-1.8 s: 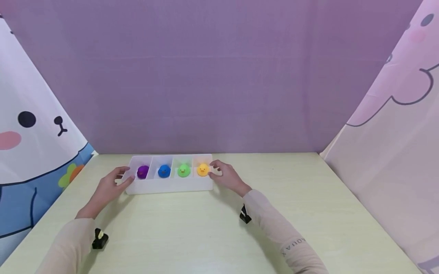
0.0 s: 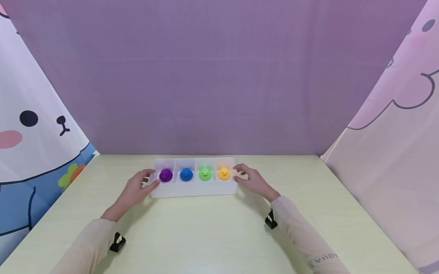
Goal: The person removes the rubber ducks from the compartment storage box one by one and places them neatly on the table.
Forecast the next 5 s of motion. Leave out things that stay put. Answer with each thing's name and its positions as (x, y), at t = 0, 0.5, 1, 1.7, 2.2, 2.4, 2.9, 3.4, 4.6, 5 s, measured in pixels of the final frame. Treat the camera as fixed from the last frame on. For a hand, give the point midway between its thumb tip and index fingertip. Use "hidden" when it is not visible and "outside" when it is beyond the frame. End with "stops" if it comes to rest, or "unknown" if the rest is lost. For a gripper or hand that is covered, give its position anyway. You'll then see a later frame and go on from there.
white four-compartment storage box: (193, 178) (203, 178) (213, 178) (221, 179) stops
yellow rubber duck: (224, 174) (233, 175) (242, 174) (249, 175) stops
green rubber duck: (205, 174) (213, 175) (223, 174) (230, 175) stops
blue rubber duck: (186, 174) (195, 175) (204, 175) (212, 175) stops
left hand: (155, 176) (166, 176) (177, 176) (186, 177) stops
right hand: (232, 173) (241, 174) (252, 175) (260, 175) (261, 175) (261, 174) (262, 170) (258, 164) (250, 173) (249, 174)

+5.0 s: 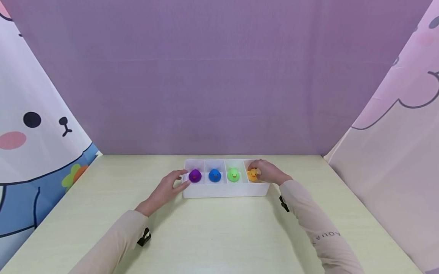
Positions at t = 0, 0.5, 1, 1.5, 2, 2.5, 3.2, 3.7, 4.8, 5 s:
yellow rubber duck: (253, 175) (253, 175) (253, 174) (255, 167) (257, 161) (266, 160) (276, 168) (276, 177) stops
right hand: (251, 175) (251, 175) (252, 173) (254, 168) (256, 162) (265, 161) (276, 169) (276, 178) (277, 176) (276, 174)

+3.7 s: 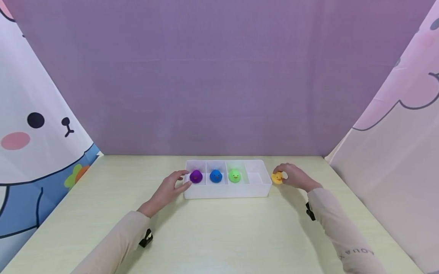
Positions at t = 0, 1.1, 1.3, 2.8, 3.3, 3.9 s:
right hand: (277, 178) (278, 177) (278, 175) (244, 169) (236, 171) (234, 175)

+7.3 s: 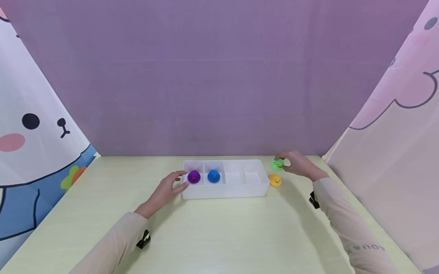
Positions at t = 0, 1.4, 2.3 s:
green rubber duck: (277, 164) (288, 181) (288, 181)
right hand: (278, 165) (288, 181) (289, 178)

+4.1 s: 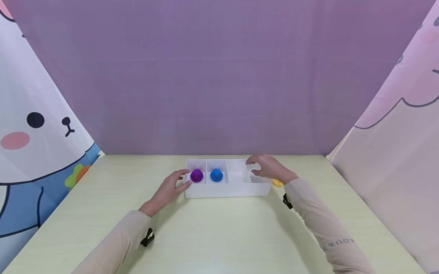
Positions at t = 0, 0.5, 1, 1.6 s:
right hand: (248, 169) (230, 170) (219, 171) (215, 173)

